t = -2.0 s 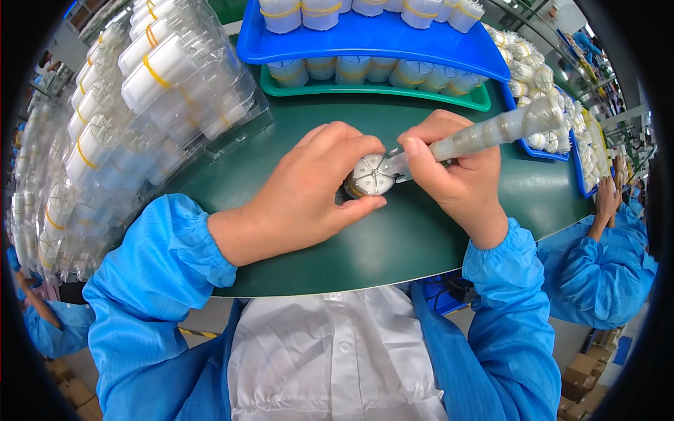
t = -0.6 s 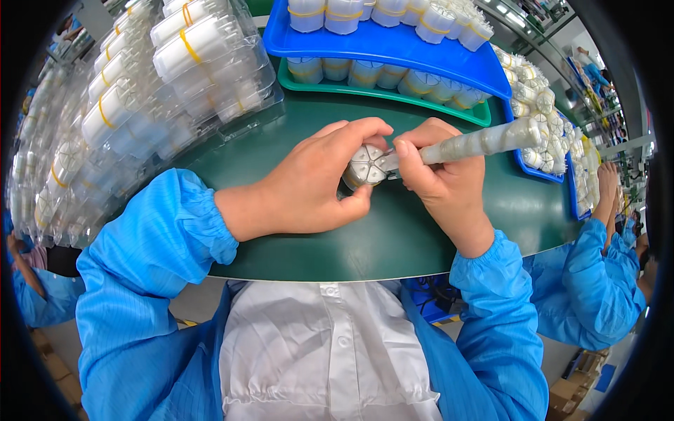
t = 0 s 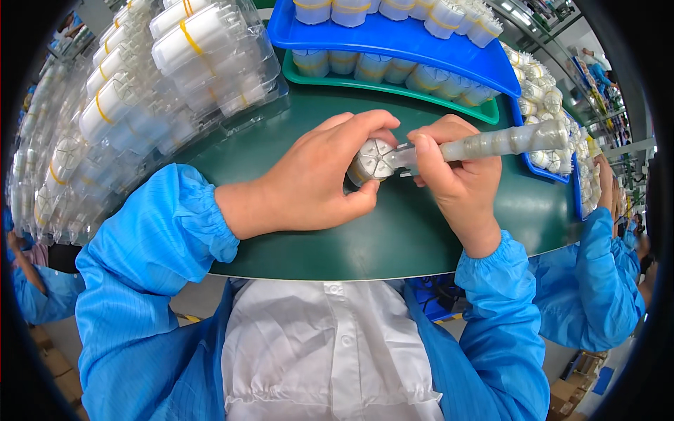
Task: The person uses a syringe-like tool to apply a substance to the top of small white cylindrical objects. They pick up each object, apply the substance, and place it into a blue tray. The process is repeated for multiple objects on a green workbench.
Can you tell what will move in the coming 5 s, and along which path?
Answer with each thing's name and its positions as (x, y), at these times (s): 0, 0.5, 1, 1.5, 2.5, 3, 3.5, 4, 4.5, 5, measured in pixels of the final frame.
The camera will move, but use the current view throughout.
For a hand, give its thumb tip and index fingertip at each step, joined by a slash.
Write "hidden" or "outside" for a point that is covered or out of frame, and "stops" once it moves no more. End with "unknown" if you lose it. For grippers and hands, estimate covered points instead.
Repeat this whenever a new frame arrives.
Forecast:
syringe-like applicator tool: (479, 145) (482, 137) (529, 138) (545, 123) (496, 135) (501, 132) (506, 130) (509, 132) (507, 130) (502, 132)
white cylindrical bundle with yellow band: (373, 161) (370, 159) (340, 125) (324, 118) stops
white cylindrical bundle with yellow band: hidden hidden (457, 152) (457, 152) (414, 149) (414, 150) (417, 150) (417, 148) (414, 146) (418, 153)
left hand: (363, 181)/(395, 121) (371, 183)/(391, 119) (344, 144)/(360, 100) (457, 168)/(479, 127) (421, 169)/(435, 119) (415, 172)/(432, 112) (416, 170)/(436, 114) (412, 166)/(433, 113) (412, 165)/(429, 107) (422, 173)/(440, 113)
right hand: (408, 140)/(411, 143) (410, 133)/(413, 136) (473, 108)/(474, 114) (515, 90)/(506, 96) (443, 128)/(445, 133) (450, 126)/(449, 132) (459, 122)/(455, 128) (461, 122)/(457, 127) (457, 122)/(454, 128) (451, 129)/(449, 134)

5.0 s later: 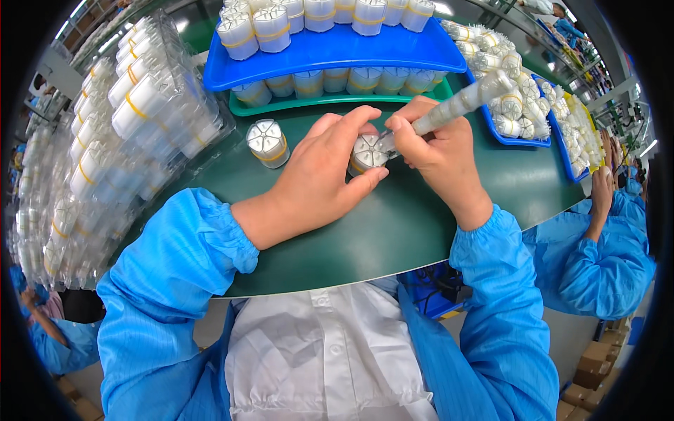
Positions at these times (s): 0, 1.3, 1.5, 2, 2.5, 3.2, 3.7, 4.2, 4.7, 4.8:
syringe-like applicator tool: (448, 112) (431, 119) (426, 117) (430, 130) (387, 133) (388, 134) (425, 121) (423, 125) (529, 97) (531, 95)
white cylindrical bundle with yellow band: (268, 143) (54, 146) (49, 144) hidden hidden hidden hidden hidden hidden hidden
white cylindrical bundle with yellow band: (368, 154) (64, 99) hidden hidden hidden hidden hidden hidden hidden hidden
white cylindrical bundle with yellow band: (238, 37) (238, 37) (238, 37) (238, 37) (238, 37) (244, 50) (293, 143) (285, 177) stops
white cylindrical bundle with yellow band: (272, 29) (272, 29) (272, 29) (272, 29) (265, 27) (275, 31) (339, 108) (330, 167) stops
white cylindrical bundle with yellow band: (319, 14) (319, 14) (319, 14) (319, 14) (319, 14) (319, 14) (319, 14) (322, 15) (408, 57) (421, 121)
left hand: (375, 173)/(377, 109) (49, 98)/(52, 88) (58, 109)/(52, 103) (61, 62)/(72, 74) (276, 26)/outside (275, 43)/(263, 15) (322, 132)/(318, 77) (332, 15)/outside (401, 85)/(389, 36) (412, 145)/(408, 96)
right hand: (391, 122)/(393, 128) (395, 123)/(400, 130) (391, 123)/(396, 129) (390, 133)/(396, 140) (353, 151)/(367, 150) (358, 148)/(373, 148) (379, 126)/(390, 127) (378, 126)/(390, 126) (483, 73)/(480, 80) (493, 70)/(489, 77)

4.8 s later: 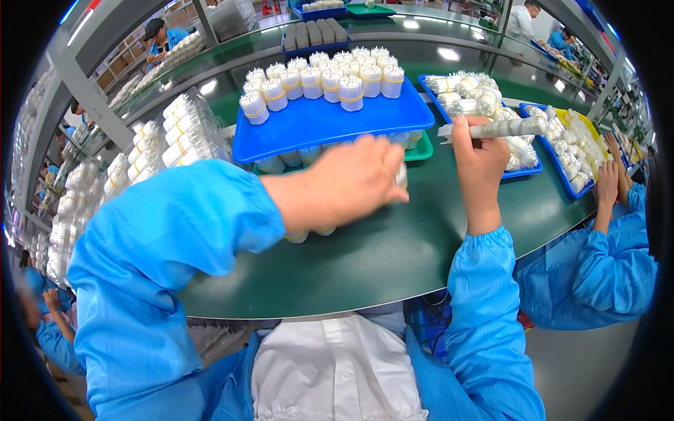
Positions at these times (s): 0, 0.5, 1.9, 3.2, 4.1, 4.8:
syringe-like applicator tool: (493, 129) (479, 133) (506, 129) (484, 124) (477, 130) (460, 233)
white cylindrical bundle with yellow band: (398, 177) (394, 209) stops
white cylindrical bundle with yellow band: (352, 93) (352, 90) (433, 185) stops
white cylindrical bundle with yellow band: (392, 81) (392, 81) (392, 81) (383, 261) (359, 239) (359, 239)
white cylindrical bundle with yellow band: (254, 107) (254, 107) (254, 107) (254, 107) (261, 115) (260, 202)
white cylindrical bundle with yellow band: (275, 95) (275, 95) (275, 95) (275, 95) (279, 101) (298, 270)
left hand: (394, 197)/(386, 158) (368, 105)/(350, 73) (445, 151)/(427, 136) (369, 280)/(380, 243) (285, 101)/(269, 74) (306, 294)/(297, 256)
right hand: (454, 119)/(453, 125) (439, 126)/(440, 132) (472, 115)/(469, 121) (449, 120)/(450, 126) (438, 126)/(440, 131) (395, 220)/(394, 221)

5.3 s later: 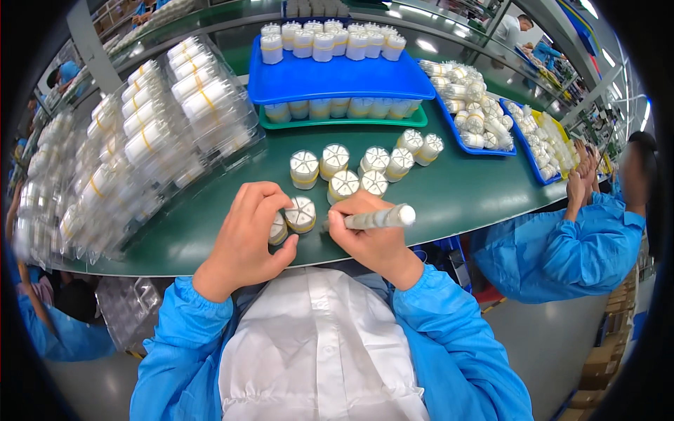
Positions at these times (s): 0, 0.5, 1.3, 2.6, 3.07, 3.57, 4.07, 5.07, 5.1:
syringe-like applicator tool: (371, 220) (360, 220) (390, 191) (367, 202) (372, 204) (373, 204) (382, 202) (433, 391) (433, 383)
white cylindrical bundle with yellow band: (276, 227) (294, 213) (285, 230) (294, 235) (289, 235) (288, 233) (289, 230) (200, 197) (200, 197)
white cylindrical bundle with yellow band: (300, 214) (316, 202) (308, 186) (308, 186) (308, 186) (308, 186) (308, 186) (315, 181) (320, 184)
left hand: (293, 238)/(294, 200) (310, 220)/(310, 182) (304, 247)/(291, 209) (308, 246)/(302, 209) (310, 248)/(301, 208) (307, 249)/(303, 211) (311, 249)/(303, 209) (297, 210)/(292, 170) (311, 211)/(308, 171)
right hand: (328, 216)/(336, 215) (324, 220)/(328, 219) (327, 206)/(329, 208) (314, 215)/(320, 216) (317, 213)/(322, 213) (321, 211)/(324, 212) (325, 208)/(328, 208) unknown

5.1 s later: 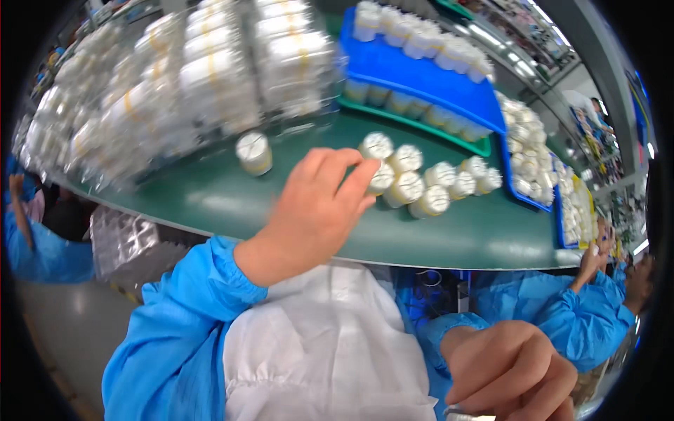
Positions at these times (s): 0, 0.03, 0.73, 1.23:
syringe-like applicator tool: (469, 417) (471, 409) (486, 277) (439, 223)
white cylindrical bundle with yellow band: (379, 177) (382, 181) (345, 220) (349, 228)
left hand: (348, 199)/(361, 158) (362, 205)/(377, 165) (354, 235)/(361, 193) (353, 246)/(362, 205)

